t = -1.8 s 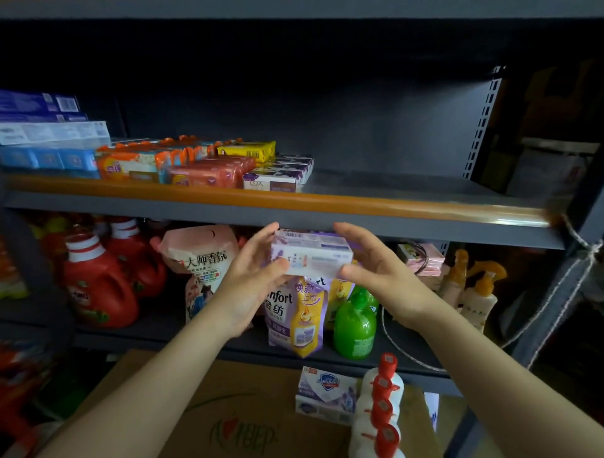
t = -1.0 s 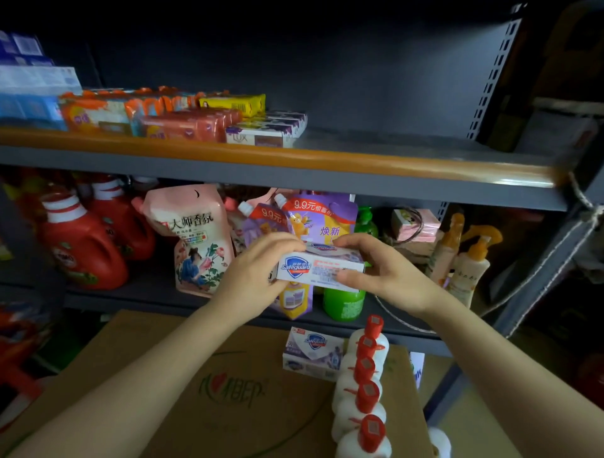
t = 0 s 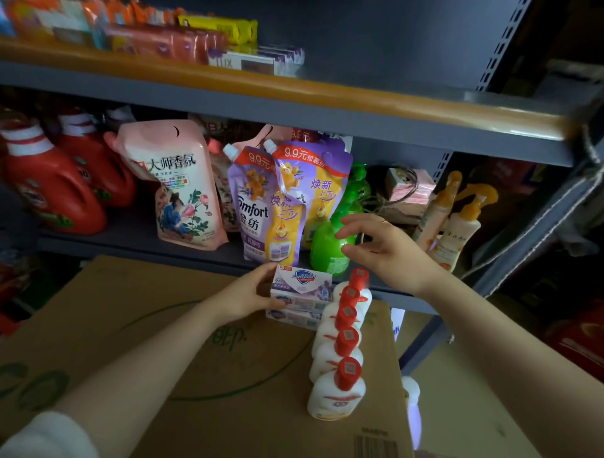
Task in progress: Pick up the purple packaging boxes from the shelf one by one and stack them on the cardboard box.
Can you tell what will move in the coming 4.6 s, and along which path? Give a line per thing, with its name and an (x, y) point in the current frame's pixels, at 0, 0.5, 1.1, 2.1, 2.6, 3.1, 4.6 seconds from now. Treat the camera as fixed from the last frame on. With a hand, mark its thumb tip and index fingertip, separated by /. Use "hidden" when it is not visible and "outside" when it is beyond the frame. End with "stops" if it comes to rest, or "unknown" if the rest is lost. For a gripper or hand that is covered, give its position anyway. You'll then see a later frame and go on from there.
purple and white LUX soap box: (245, 60) (245, 60) (245, 60) (271, 58) (174, 53) (187, 112) (233, 315)
left hand: (286, 306)/(287, 266) (264, 243)/(264, 209) (187, 135)/(195, 60) (193, 130)/(186, 56) (171, 51)/(158, 19) (183, 124)/(199, 120) (239, 309)/(244, 310)
right hand: (341, 246)/(333, 237) (329, 212)/(321, 208) (239, 49)/(248, 39) (267, 74)/(284, 39) (195, 122)/(226, 48) (201, 150)/(237, 108) (291, 235)/(291, 237)

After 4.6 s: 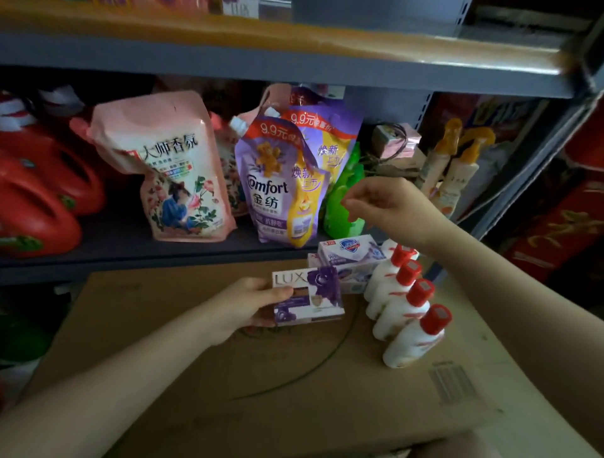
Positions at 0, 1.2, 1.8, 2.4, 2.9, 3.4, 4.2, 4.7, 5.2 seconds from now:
purple and white LUX soap box: (308, 296) (332, 290) stops
purple and white LUX soap box: (242, 9) (242, 9) (255, 11) outside outside (230, 93) (331, 310) (340, 284) (340, 284)
left hand: (293, 291)/(295, 291) (242, 91)/(243, 66) (206, 12)/outside outside (224, 73)/(209, 21) (222, 147)/(219, 100) (314, 288)/(309, 287) (305, 259)/(301, 243) outside
right hand: (344, 203)/(342, 206) (289, 83)/(290, 91) (263, 22)/(259, 7) outside (249, 107)/outside (292, 144)/(277, 101) (344, 212)/(338, 209) (337, 201)/(331, 199) outside

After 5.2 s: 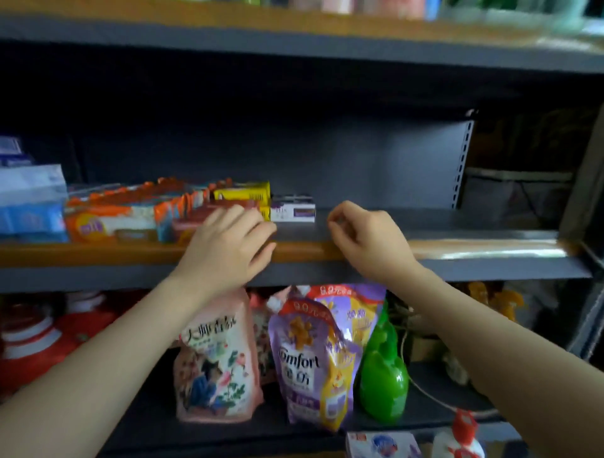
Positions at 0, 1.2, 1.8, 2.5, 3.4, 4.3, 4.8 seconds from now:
purple and white LUX soap box: (293, 212) (298, 200) (284, 260) (306, 327) outside outside outside
left hand: (269, 235)/(265, 228) (261, 230)/(260, 218) (267, 258)/(249, 213) (273, 359)/(276, 318) outside (272, 254)/(274, 241) (250, 223)/(245, 225)
right hand: (330, 219)/(329, 219) (291, 220)/(296, 181) (300, 264)/(286, 264) (316, 327)/(305, 289) (387, 358)/(376, 369) (339, 267)/(327, 256) (299, 203)/(301, 197)

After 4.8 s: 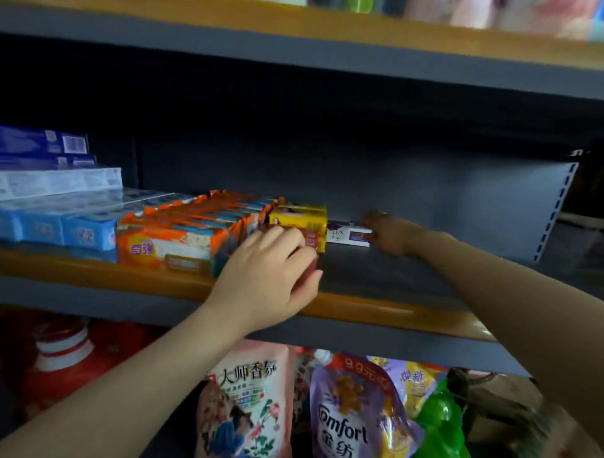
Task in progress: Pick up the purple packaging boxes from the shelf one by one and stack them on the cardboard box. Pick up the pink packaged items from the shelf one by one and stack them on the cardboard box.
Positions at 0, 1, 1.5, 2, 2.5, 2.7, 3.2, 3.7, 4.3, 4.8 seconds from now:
purple and white LUX soap box: (348, 234) (363, 243) (382, 310) (395, 400) (370, 434) outside outside outside outside outside
left hand: (316, 265)/(306, 262) (307, 260)/(308, 261) (399, 342)/(342, 236) (362, 437)/(368, 388) outside/(332, 424) outside outside outside outside/(325, 400) (212, 350)/(213, 280)
right hand: (358, 234)/(359, 226) (361, 262)/(359, 231) (387, 349)/(370, 292) outside/(396, 351) outside/(400, 454) outside outside outside (436, 448)/(418, 420) (292, 252)/(284, 237)

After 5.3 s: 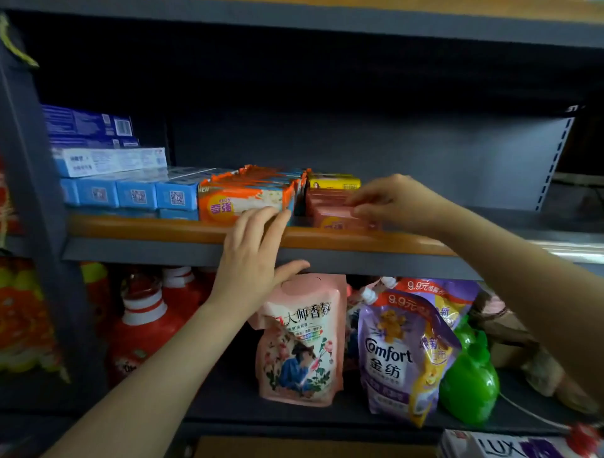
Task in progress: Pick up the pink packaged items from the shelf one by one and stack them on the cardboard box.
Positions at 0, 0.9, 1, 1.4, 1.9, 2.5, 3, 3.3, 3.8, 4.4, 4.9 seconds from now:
pink wrapped soap bar: (343, 217) (395, 175) (404, 201) (400, 262) (425, 283) (411, 372) outside outside stops
pink wrapped soap bar: hidden (386, 226) (386, 226) (386, 226) (386, 226) (386, 226) (386, 226) (386, 226) (386, 226) (381, 221) (420, 228)
left hand: (306, 254)/(282, 212) (382, 218)/(348, 163) (403, 213)/(363, 155) (396, 271)/(374, 228) (376, 287)/(367, 255) (382, 368)/(370, 345) outside outside/(378, 453) (314, 282)/(307, 221) (308, 289)/(299, 253) (416, 256)/(388, 196)
right hand: (350, 209)/(341, 202) (404, 178)/(407, 164) (404, 202)/(408, 188) (386, 287)/(388, 254) (423, 283)/(423, 243) (404, 387)/(386, 324) (437, 403)/(428, 390) (441, 390)/(432, 384) (391, 200)/(378, 193) (364, 231)/(365, 224) (428, 262)/(408, 206)

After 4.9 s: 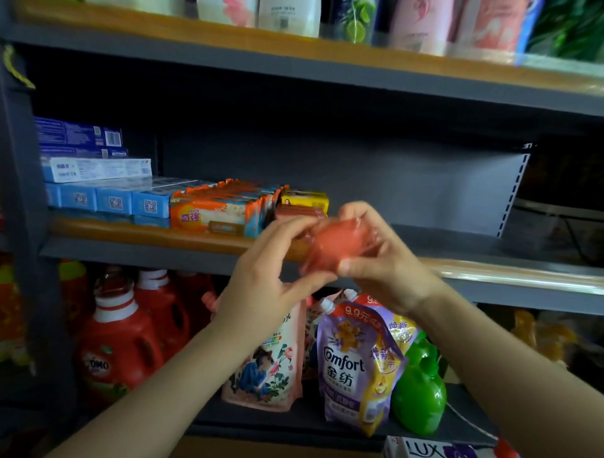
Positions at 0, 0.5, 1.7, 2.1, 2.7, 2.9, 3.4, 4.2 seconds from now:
pink wrapped soap bar: (340, 244) (341, 323) outside hidden hidden hidden hidden outside
left hand: (337, 267)/(320, 215) (343, 337)/(324, 284) unknown
right hand: (337, 272)/(333, 225) (353, 311)/(330, 273) outside unknown

